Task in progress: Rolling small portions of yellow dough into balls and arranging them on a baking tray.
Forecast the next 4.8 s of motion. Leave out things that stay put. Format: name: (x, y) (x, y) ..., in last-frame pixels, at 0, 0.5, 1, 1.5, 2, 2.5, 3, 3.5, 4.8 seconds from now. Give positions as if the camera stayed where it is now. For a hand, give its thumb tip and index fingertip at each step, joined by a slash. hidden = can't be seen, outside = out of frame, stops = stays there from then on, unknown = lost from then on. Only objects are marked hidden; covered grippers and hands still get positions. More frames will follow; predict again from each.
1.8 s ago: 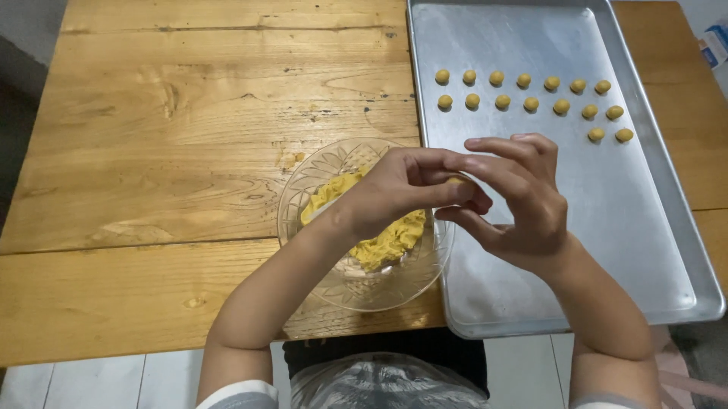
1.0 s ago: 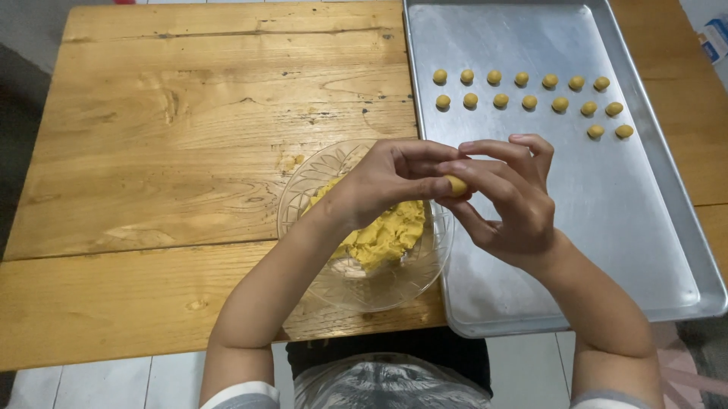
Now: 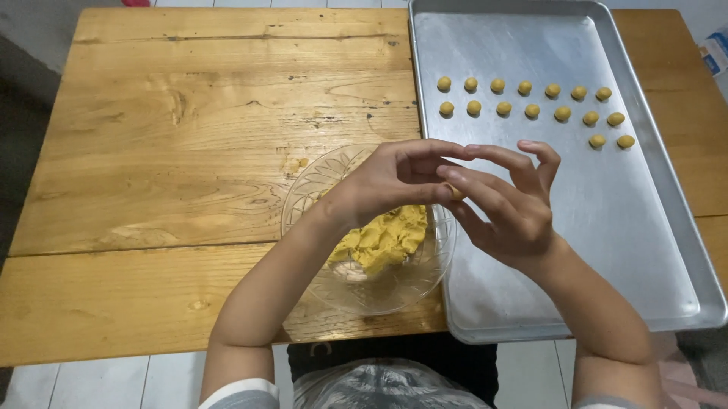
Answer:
small yellow dough ball: (453, 191) (453, 193) (441, 191) (438, 191) (444, 193) (445, 190) (444, 193) (454, 200) (454, 194)
left hand: (454, 195)/(473, 158) (451, 197)/(471, 164) (453, 201)/(470, 163) (454, 202)/(474, 164) (459, 208)/(476, 162) (458, 207)/(474, 159) (458, 208)/(475, 157) (455, 219)/(475, 139) (452, 214)/(471, 139)
right hand: (445, 191)/(450, 179) (444, 194)/(457, 184) (440, 194)/(451, 185) (436, 193)/(447, 187) (435, 198)/(445, 185) (436, 198)/(446, 184) (435, 193)/(440, 182) (458, 211)/(445, 173) (452, 208)/(442, 183)

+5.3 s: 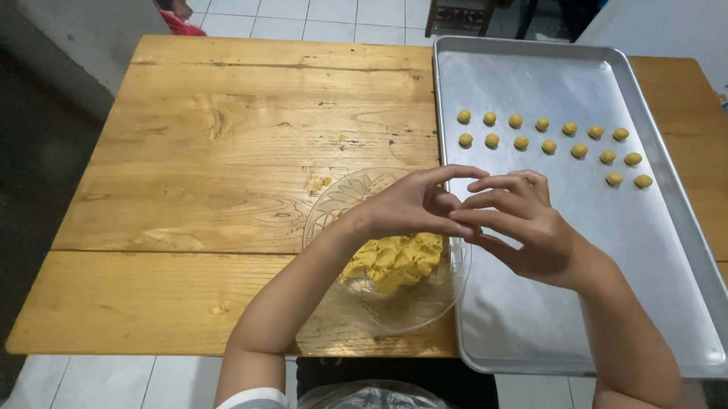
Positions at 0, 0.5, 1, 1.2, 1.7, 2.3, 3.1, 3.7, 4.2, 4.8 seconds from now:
small yellow dough ball: (483, 214) (494, 208) (588, 149) (589, 166) (581, 174) stops
translucent plastic spoon: hidden hidden (382, 214) (391, 206) (386, 209) (382, 211) (383, 209) (375, 179) stops
left hand: (469, 240)/(492, 176) (472, 234)/(482, 152) (411, 224)/(405, 169) (396, 220)/(389, 173) (398, 226)/(394, 191) (396, 226)/(395, 195) (370, 224)/(364, 221) (369, 208)/(359, 202) (370, 203)/(362, 196) (369, 201)/(362, 194)
right hand: (466, 240)/(452, 218) (488, 224)/(489, 198) (578, 152)/(582, 144) (582, 168)/(587, 166) (578, 176)/(587, 176) (574, 177)/(582, 164) (563, 175)/(580, 152) (449, 224)/(439, 212) (383, 215)/(377, 202) (388, 207)/(382, 201)

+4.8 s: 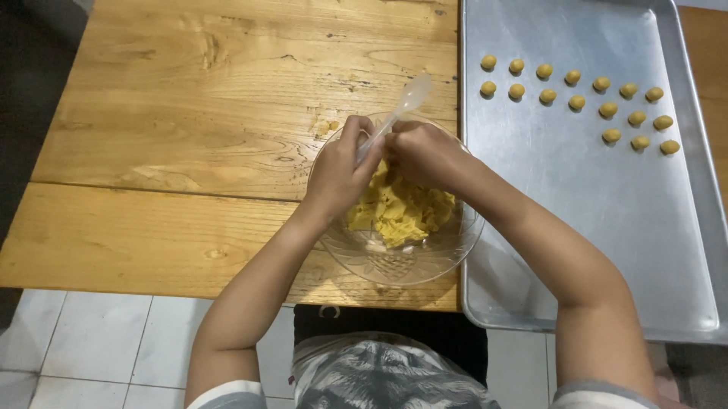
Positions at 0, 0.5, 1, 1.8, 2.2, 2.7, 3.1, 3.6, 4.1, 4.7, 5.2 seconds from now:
small portion of yellow dough: hidden hidden (400, 146) (412, 144) (421, 160) (436, 180) (435, 189) (442, 187) (441, 197) hidden hidden
right hand: (398, 159)/(393, 152) (390, 154)/(398, 154) (395, 150)/(395, 146) (412, 147)/(401, 133) (430, 159)/(408, 150) (438, 188)/(419, 176) (439, 196)/(415, 185) (437, 190)/(423, 183) (431, 210)/(423, 192) (436, 221)/(423, 201) (443, 197)/(439, 184)

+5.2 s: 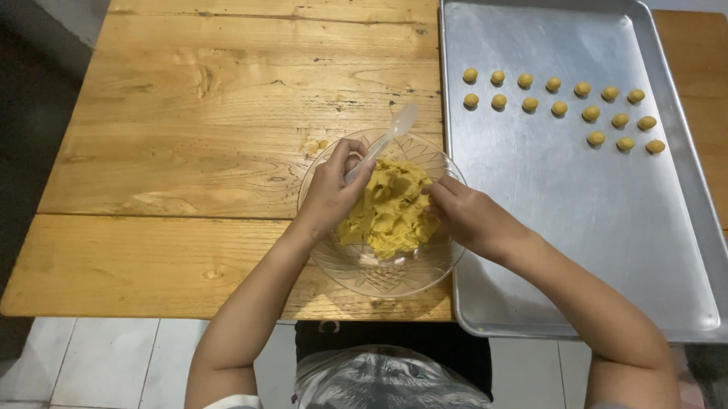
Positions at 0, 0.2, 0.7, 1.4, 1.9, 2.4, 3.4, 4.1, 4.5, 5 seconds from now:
translucent plastic spoon: (381, 144) (380, 144) (382, 144) (380, 144) (381, 146) (382, 145) (384, 153) (394, 178) (401, 192) (401, 196)
small portion of yellow dough: hidden hidden hidden (427, 209) (432, 202) (429, 201) (435, 193) (448, 176) (436, 180) (436, 185)
left hand: (374, 168)/(369, 161) (375, 167)/(370, 161) (375, 169)/(370, 161) (375, 168)/(370, 160) (374, 169)/(370, 161) (374, 171)/(371, 162) (371, 181)/(378, 159) (380, 197)/(392, 189) (386, 206)/(399, 200) (387, 207)/(399, 202)
right hand: (430, 209)/(425, 196) (433, 209)/(426, 202) (421, 204)/(418, 206) (423, 222)/(410, 212) (424, 211)/(407, 200) (424, 215)/(415, 191) (431, 197)/(419, 184) (445, 182)/(434, 162) (433, 186)/(426, 171) (433, 193)/(422, 166)

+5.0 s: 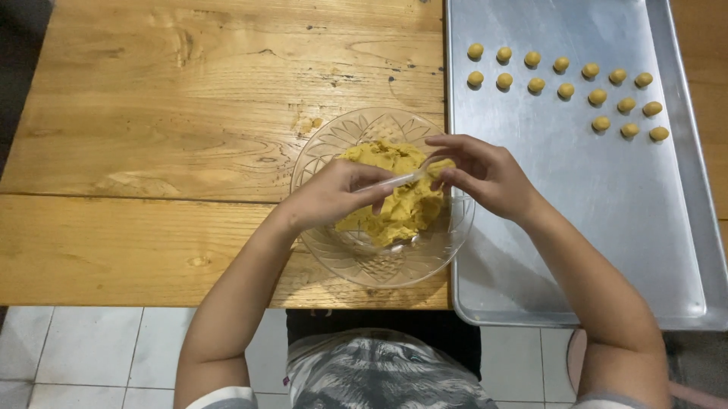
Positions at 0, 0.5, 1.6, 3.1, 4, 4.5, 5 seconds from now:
translucent plastic spoon: (404, 180) (416, 181) (409, 176) (362, 177) stops
left hand: (388, 191)/(401, 186) (398, 198)/(404, 187) (391, 191)/(402, 181) (404, 182)/(383, 123) (470, 154)/(479, 94) (437, 98)/(414, 79) (372, 78)/(456, 60)
right hand: (438, 177)/(426, 147) (436, 176)/(426, 161) (454, 154)/(436, 148) (440, 161)/(441, 141) (427, 185)/(427, 189) (381, 207)/(397, 134) (369, 248)/(349, 156)

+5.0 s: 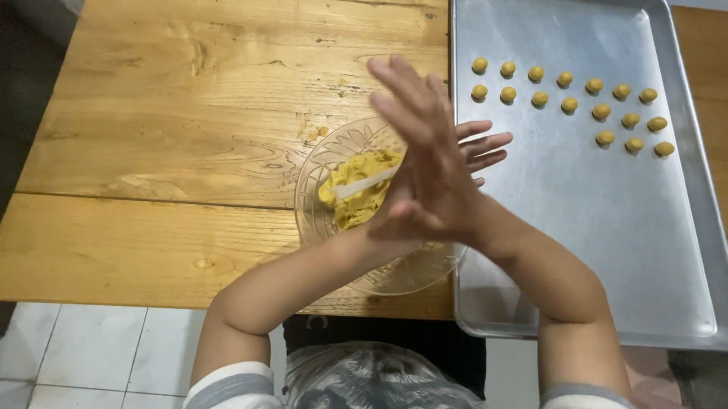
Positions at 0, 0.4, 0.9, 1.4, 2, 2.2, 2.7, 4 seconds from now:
left hand: (378, 92)/(461, 76) (423, 156)/(484, 111) (410, 119)/(378, 100) (413, 159)/(456, 98) (423, 128)/(442, 82) (428, 132)/(449, 88) (418, 142)/(463, 99) (412, 113)/(470, 88)
right hand: (371, 257)/(354, 166) (378, 269)/(336, 171) (396, 227)/(356, 135) (404, 205)/(365, 117) (404, 215)/(364, 120) (407, 217)/(364, 122) (406, 228)/(359, 134) (394, 251)/(341, 159)

